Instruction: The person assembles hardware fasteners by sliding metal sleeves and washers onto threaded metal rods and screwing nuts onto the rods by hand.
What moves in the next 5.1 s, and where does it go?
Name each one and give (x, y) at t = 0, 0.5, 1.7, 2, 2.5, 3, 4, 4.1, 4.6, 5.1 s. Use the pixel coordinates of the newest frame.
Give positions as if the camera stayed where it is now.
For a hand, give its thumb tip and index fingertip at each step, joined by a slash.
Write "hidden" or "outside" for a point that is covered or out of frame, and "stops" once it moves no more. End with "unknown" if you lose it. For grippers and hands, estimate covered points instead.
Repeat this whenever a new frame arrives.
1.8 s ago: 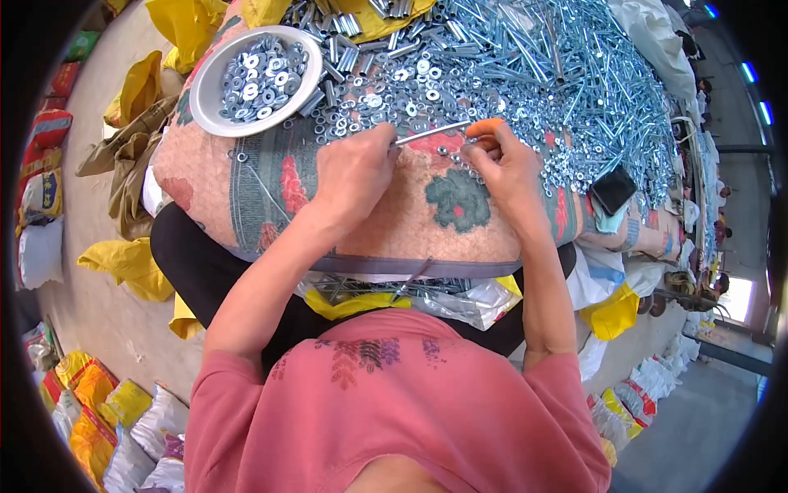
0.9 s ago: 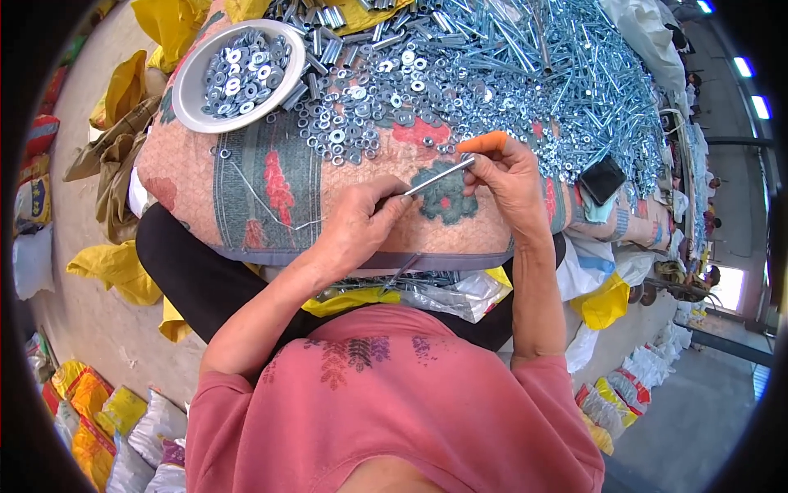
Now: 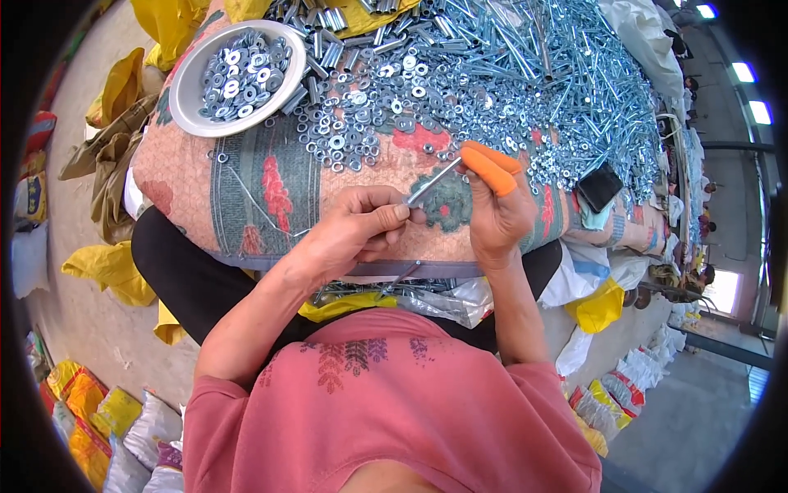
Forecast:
threaded metal rod with sleeve: (427, 186) (424, 175) (457, 189) (450, 185) (457, 196) (418, 257) (387, 289) stops
threaded metal rod: hidden hidden hidden hidden hidden hidden (499, 115) (483, 126) (469, 163) (385, 169)
short metal sleeve: hidden hidden hidden hidden hidden hidden (433, 128) (427, 141) (415, 146) (397, 190)
left hand: (407, 210)/(420, 222) (400, 205)/(409, 210) (414, 212)/(412, 240) (409, 208)/(410, 235) (416, 215)/(416, 240) (384, 261)/(379, 246) (432, 135)/(430, 130) (425, 149)/(428, 146) (402, 141)/(403, 143) (391, 157)/(398, 174)
right hand: (472, 168)/(472, 150) (448, 156)/(454, 147) (465, 203)/(457, 171) (463, 198)/(450, 170) (426, 222)/(424, 203) (506, 152)/(492, 143) (501, 113)/(499, 105) (490, 125)/(487, 116) (512, 164)/(474, 145) (429, 129)/(431, 117)

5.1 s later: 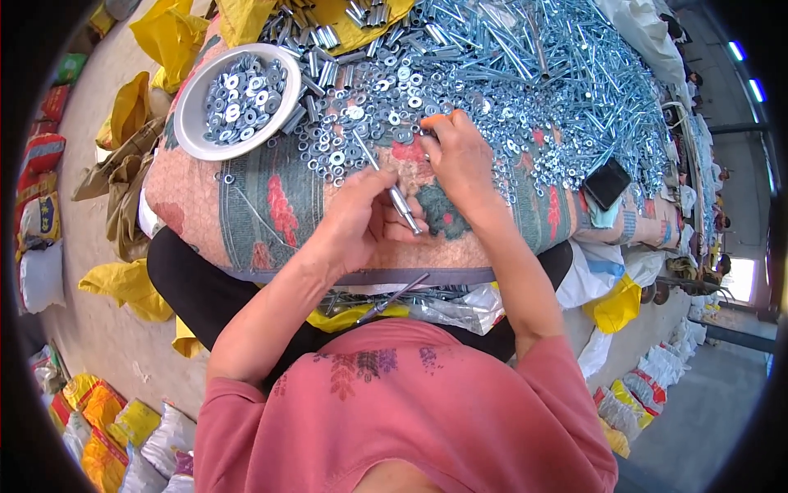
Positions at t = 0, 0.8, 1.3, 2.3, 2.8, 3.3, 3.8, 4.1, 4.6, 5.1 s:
threaded metal rod: (385, 181) (410, 176) (416, 197) (426, 197) (438, 201) (463, 180) (455, 183) (462, 188) (455, 195) (432, 189)
short metal sleeve: (399, 201) hidden hidden hidden hidden (426, 199) (418, 204) (417, 206) (415, 210) (400, 206)
left hand: (391, 168)/(399, 185) (399, 196)/(411, 201) (397, 214)/(403, 208) (409, 220)/(412, 224) (416, 221)/(413, 229) (415, 204)/(418, 171) (411, 202)/(414, 220) (419, 205)/(420, 221) (412, 215)/(409, 222) (400, 215)/(402, 226)
right hand: (429, 138)/(431, 125) (451, 164)/(449, 161) (457, 163)/(451, 156) (499, 154)/(510, 136) (478, 176)/(470, 165) (455, 192)/(451, 168) (462, 180)/(452, 158) (441, 199)/(435, 177) (429, 196)/(424, 202) (479, 186)/(441, 177)

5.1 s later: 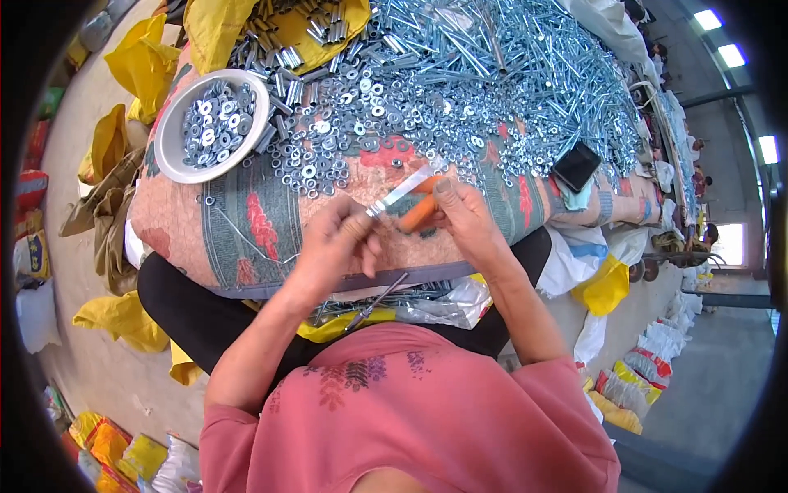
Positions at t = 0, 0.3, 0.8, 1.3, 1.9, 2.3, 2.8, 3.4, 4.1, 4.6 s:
threaded metal rod: (401, 191) (389, 175) (396, 295) hidden hidden hidden hidden hidden hidden hidden
threaded metal rod: hidden hidden hidden hidden hidden (434, 131) (418, 153) (400, 134) (377, 112) (370, 137)
threaded metal rod: hidden hidden hidden hidden hidden (473, 129) (447, 170) (424, 164) (398, 158) (402, 185)
threaded metal rod: hidden hidden hidden hidden hidden (479, 144) (453, 177) (433, 168) (411, 159) (418, 188)
left hand: (373, 219)/(377, 229) (356, 206)/(363, 217) (390, 259)/(386, 245) (323, 91)/(326, 85) (377, 125)/(383, 108) (373, 139)/(369, 140) (367, 135)/(375, 140) (313, 109)/(308, 105) (365, 136)/(373, 154) (370, 158)/(370, 173)
right hand: (445, 182)/(409, 179) (422, 192)/(406, 173) (464, 125)/(471, 97) (447, 101)/(447, 88) (416, 114)/(407, 115) (480, 113)/(451, 106) (420, 161)/(417, 148) (418, 153)/(412, 139) (406, 171)/(396, 145) (408, 198)/(387, 169)

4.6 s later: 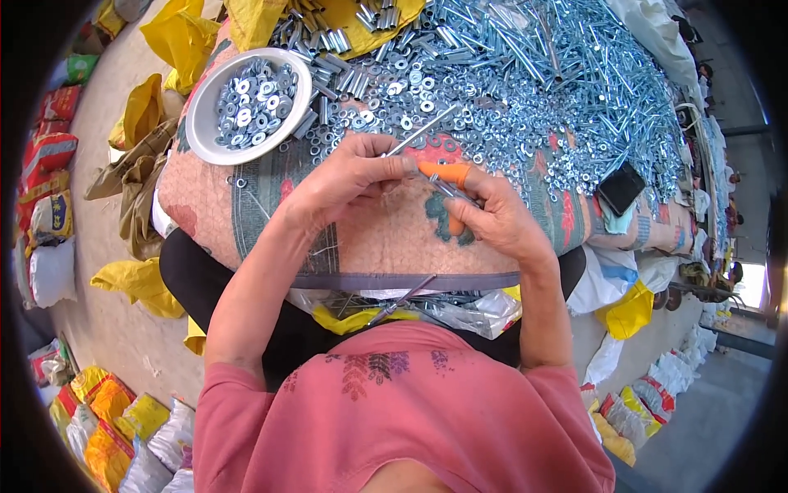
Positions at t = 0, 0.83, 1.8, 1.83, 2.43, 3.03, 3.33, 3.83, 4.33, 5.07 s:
threaded metal rod: (416, 134) (436, 114) (429, 134) (428, 134) (359, 125) (384, 171) (377, 161) (368, 162) (376, 165) (397, 185)
threaded metal rod: (446, 189) (475, 107) (440, 126) (438, 127) (366, 128) (393, 171) (384, 161) (375, 162) (383, 169) (404, 188)
threaded metal rod: (462, 194) (527, 137) (513, 160) (519, 159) (431, 206) (404, 168) (402, 153) (401, 159) (413, 167) (437, 200)
short metal sleeve: hidden hidden (426, 178) (425, 178) (386, 180) hidden hidden hidden hidden hidden
left hand: (415, 157)/(413, 172) (481, 138)/(477, 151) (432, 158)/(442, 169) (430, 158)/(442, 170) (373, 163)/(385, 170) (401, 200)/(409, 202) (390, 193)/(402, 191) (386, 196)/(394, 191) (389, 200)/(399, 201) (403, 227)/(404, 227)
right hand: (450, 203)/(431, 170) (513, 143)/(492, 142) (561, 160)/(535, 145) (567, 162)/(542, 146) (461, 223)/(452, 206) (460, 169)/(457, 140) (459, 152)/(455, 137) (473, 146)/(475, 140) (474, 149)/(475, 143) (490, 172)/(492, 165)

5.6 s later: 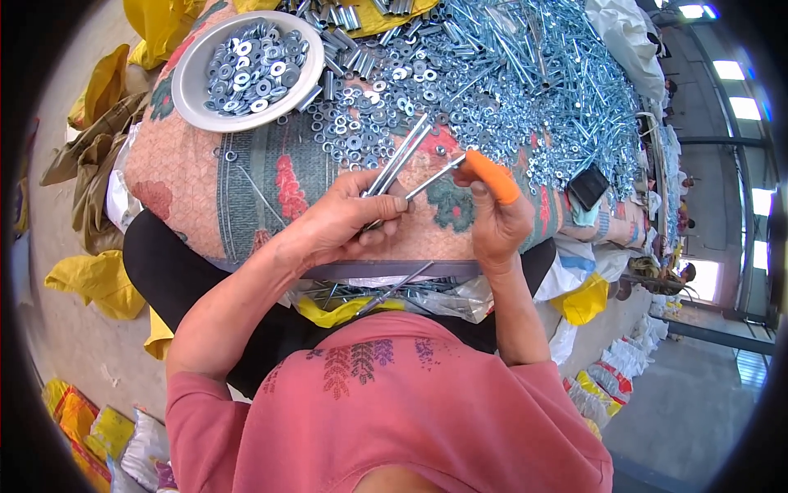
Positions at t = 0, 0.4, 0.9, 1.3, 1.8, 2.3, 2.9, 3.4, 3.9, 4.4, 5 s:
threaded metal rod: (394, 160) (387, 149) (396, 163) (402, 186) (410, 181) (396, 165) (392, 154) (393, 162) (417, 182) (398, 152) (381, 130)
threaded metal rod: (401, 165) (395, 153) (403, 169) (408, 191) (416, 188) (404, 172) (402, 160) (402, 167) (425, 190) (406, 156) (395, 136)
threaded metal rod: (431, 180) (432, 162) (438, 181) (443, 207) (450, 210) (461, 192) (458, 194) (457, 195) (448, 204) hidden hidden
left hand: (404, 204)/(400, 206) (402, 193)/(399, 193) (405, 207)/(398, 207) (405, 225)/(405, 225) (409, 228)/(409, 228) (409, 210)/(408, 209) (404, 202)/(401, 200) (408, 208)/(402, 206) (401, 216)/(393, 207) (390, 189)/(402, 194) (376, 166)/(389, 172)
right hand: (476, 176)/(480, 158) (454, 148)/(456, 139) (485, 158)/(486, 149) (479, 191)/(483, 172) (465, 211)/(470, 190) (451, 193)/(450, 182) (467, 192)/(453, 172) (484, 185)/(457, 165) (444, 203)/(432, 203) (431, 283)/(434, 265) (457, 157)/(450, 129)

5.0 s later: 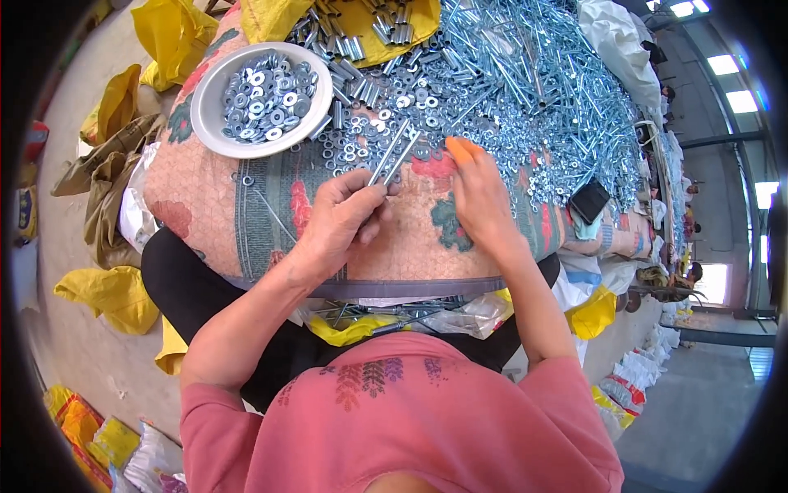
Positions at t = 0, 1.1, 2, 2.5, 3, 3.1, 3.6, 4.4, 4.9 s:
threaded metal rod: (387, 155) (384, 161) (410, 193) (414, 198) (416, 192) stops
threaded metal rod: (400, 161) (399, 165) (428, 200) (430, 207) (434, 207) (434, 206) (433, 207) (427, 213) (460, 196)
left hand: (383, 189)/(395, 195) (388, 193)/(388, 199) (403, 221)/(400, 229) (405, 226)/(401, 232) (406, 225)/(404, 227) (408, 226)/(404, 229) (408, 226)/(404, 231) (404, 230)/(400, 233) (408, 221)/(409, 223)
right hand: (459, 179)/(451, 153) (452, 181)/(451, 174) (462, 184)/(464, 179) (460, 193)/(458, 180) (516, 170)/(519, 151) (521, 168)/(522, 154) (522, 167)/(525, 163) (458, 204)/(458, 187) (471, 197)/(468, 179)

